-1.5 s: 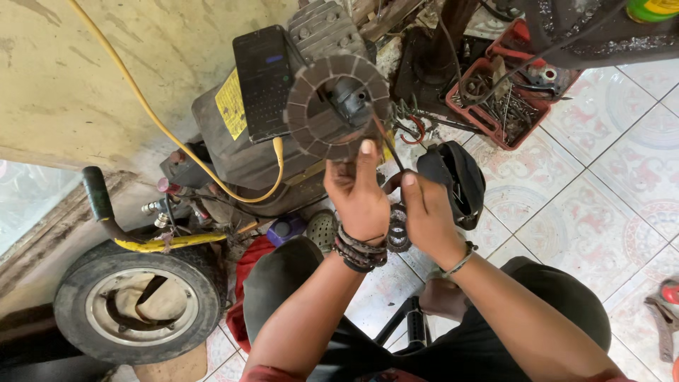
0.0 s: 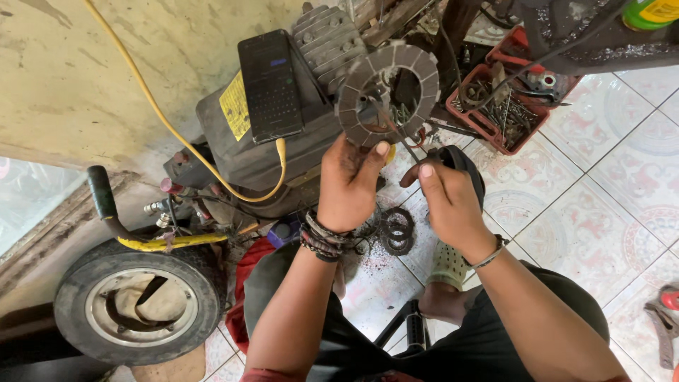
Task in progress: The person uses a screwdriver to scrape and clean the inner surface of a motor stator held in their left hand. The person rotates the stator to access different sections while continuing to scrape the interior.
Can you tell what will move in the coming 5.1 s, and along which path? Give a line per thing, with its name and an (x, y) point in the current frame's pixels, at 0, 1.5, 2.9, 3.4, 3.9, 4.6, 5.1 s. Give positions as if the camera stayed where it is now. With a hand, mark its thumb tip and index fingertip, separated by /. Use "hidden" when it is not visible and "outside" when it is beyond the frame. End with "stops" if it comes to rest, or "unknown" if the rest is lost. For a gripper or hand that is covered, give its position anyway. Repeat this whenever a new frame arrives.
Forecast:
segmented clutch plate ring: (387, 95) (404, 105) (395, 100) (418, 121) (434, 116) (414, 110) (401, 106)
orange and grey hacksaw blade: (405, 144) (403, 143) (477, 153) (474, 128) (506, 120) (451, 142) (414, 155)
left hand: (375, 148)/(382, 138) (392, 153)/(398, 142) (388, 151)/(390, 138) (402, 161)/(411, 148) (420, 179)/(420, 178) (416, 159)/(420, 141) (396, 160)/(400, 147)
right hand: (430, 167)/(406, 184) (429, 163)/(422, 198) (484, 163)/(441, 164) (460, 146)/(449, 174) (467, 147)/(471, 169) (457, 161)/(432, 175) (441, 170)/(418, 194)

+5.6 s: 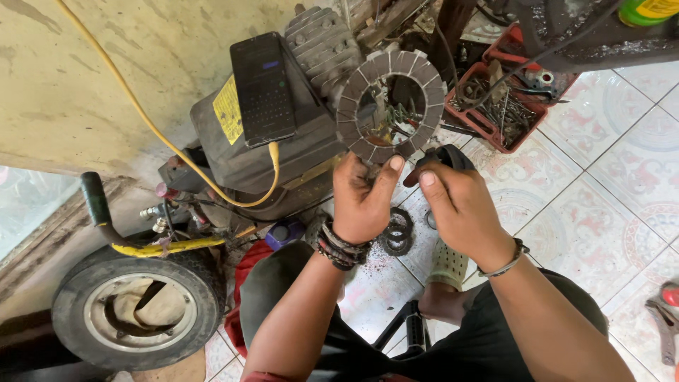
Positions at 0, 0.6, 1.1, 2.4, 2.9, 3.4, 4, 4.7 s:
segmented clutch plate ring: (390, 106) (370, 103) (386, 109) (375, 107) (388, 112) (397, 116) (375, 106) (367, 105)
left hand: (390, 158)/(395, 147) (375, 157)/(378, 141) (387, 160)/(390, 145) (381, 157)/(384, 151) (386, 163)/(394, 158) (399, 164)/(403, 152) (383, 160)/(390, 153) (386, 163)/(391, 152)

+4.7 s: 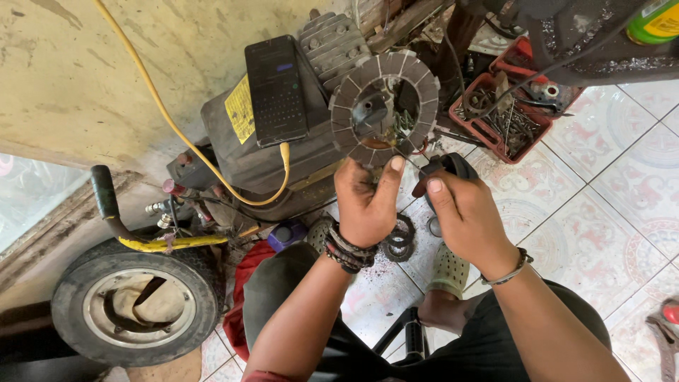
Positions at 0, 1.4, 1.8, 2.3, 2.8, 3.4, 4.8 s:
orange and grey hacksaw blade: (410, 161) (420, 151) (414, 157) (412, 162) stops
left hand: (400, 166)/(405, 155) (387, 151)/(392, 145) (389, 152)/(394, 150) (385, 150)/(392, 144) (386, 146)/(393, 139) (390, 151)/(396, 140) (385, 151)/(391, 141)

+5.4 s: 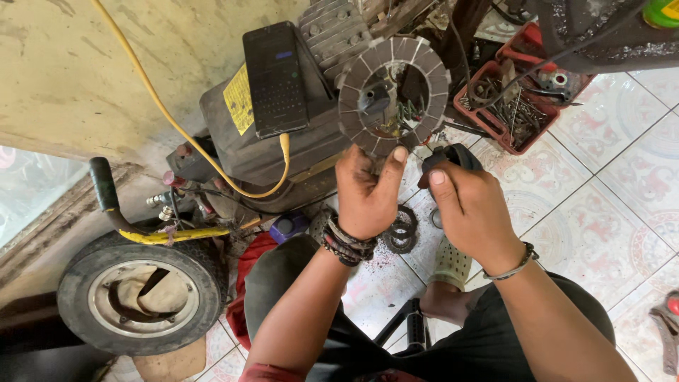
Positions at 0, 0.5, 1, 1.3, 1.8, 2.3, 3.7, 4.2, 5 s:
segmented clutch plate ring: (394, 95) (384, 95) (395, 98) (397, 98) (390, 96) (410, 109) (375, 88) (379, 90) (364, 87)
orange and grey hacksaw blade: (414, 156) (414, 158) (415, 157) (415, 157) (415, 157) (421, 159) (398, 134) (398, 143) (395, 143)
left hand: (389, 151)/(398, 137) (386, 145)/(394, 135) (389, 150)/(398, 141) (391, 152)/(400, 138) (388, 151)/(396, 135) (405, 160)/(411, 146) (381, 139)/(388, 139) (371, 142)/(383, 138) (367, 137)/(384, 154)
right hand: (440, 169)/(432, 190) (438, 170)/(436, 197) (439, 169)/(437, 199) (440, 167)/(438, 197) (440, 168)/(437, 197) (441, 166)/(431, 191) (437, 179)/(418, 147) (438, 180)/(408, 149) (440, 182)/(407, 155)

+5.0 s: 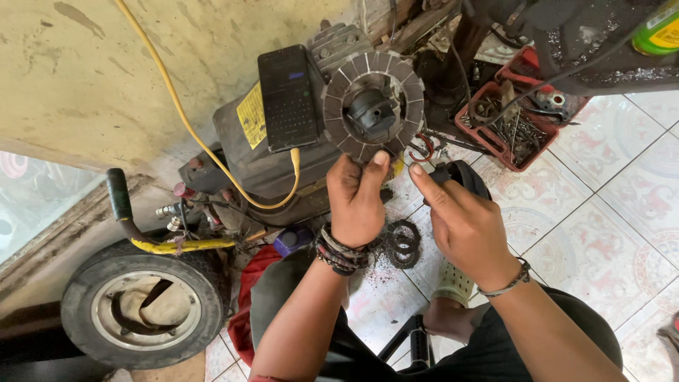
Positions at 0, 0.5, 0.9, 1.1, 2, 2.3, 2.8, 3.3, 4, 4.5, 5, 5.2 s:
segmented clutch plate ring: (372, 106) (377, 107) (369, 106) (369, 109) (366, 107) (360, 108) (377, 109) (385, 113) (397, 108) (390, 108) (376, 100) (413, 116)
orange and grey hacksaw blade: (401, 158) (401, 158) (400, 160) (397, 159) (391, 154) (388, 156) (399, 160) (404, 160) (441, 141) (435, 141) (440, 137) (506, 130)
left hand: (375, 152)/(391, 168) (380, 156)/(396, 157) (381, 155)/(393, 161) (373, 155)/(383, 170) (370, 153)/(385, 163) (364, 150)/(383, 156) (381, 156)/(394, 162) (387, 159)/(400, 166) (401, 158)/(412, 155) (390, 157)/(403, 152) (387, 156)/(396, 156) (412, 165)/(418, 168)
right hand: (444, 196)/(412, 170) (443, 194)/(412, 165) (443, 196)/(412, 167) (440, 196)/(409, 168) (440, 196)/(410, 167) (437, 197)/(407, 168) (441, 197)/(411, 167) (442, 194)/(413, 163) (471, 186)/(463, 155) (476, 185)/(458, 157) (468, 180)/(455, 148) (498, 164)/(526, 115)

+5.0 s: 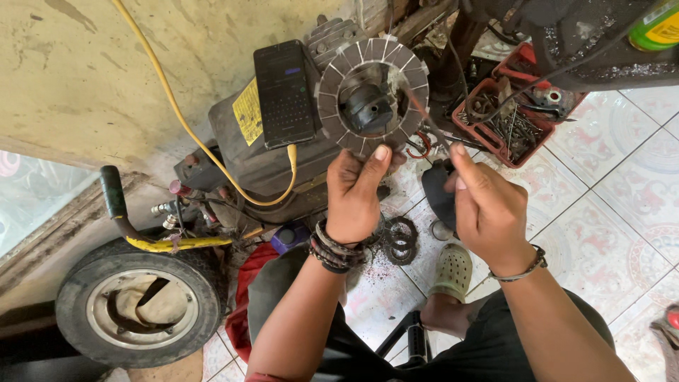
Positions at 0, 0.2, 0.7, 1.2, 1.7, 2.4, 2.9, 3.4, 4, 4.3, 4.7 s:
segmented clutch plate ring: (373, 95) (411, 112) (452, 134) (385, 103) (373, 101) (370, 103) (362, 105) (370, 106) (372, 108) (364, 106) (350, 105)
orange and grey hacksaw blade: (438, 133) (504, 125) (518, 126) (411, 143) (395, 151) (393, 153) (392, 157) (388, 149) (392, 151) (388, 151) (388, 156)
left hand: (384, 153)/(394, 153) (410, 161)/(416, 164) (429, 168)/(433, 192) (368, 143)/(380, 168) (360, 141)/(367, 170) (347, 143)/(371, 165) (344, 143)/(368, 159) (353, 144)/(374, 163) (353, 144)/(376, 166) (347, 143)/(366, 162) (338, 140)/(359, 158)
right hand: (466, 176)/(453, 145) (496, 160)/(524, 111) (493, 158)/(540, 110) (449, 187)/(435, 161) (445, 191)/(419, 168) (444, 193)/(412, 169) (442, 193)/(409, 169) (442, 190)/(408, 166) (441, 190)/(408, 164) (442, 192)/(407, 167) (445, 195)/(409, 171)

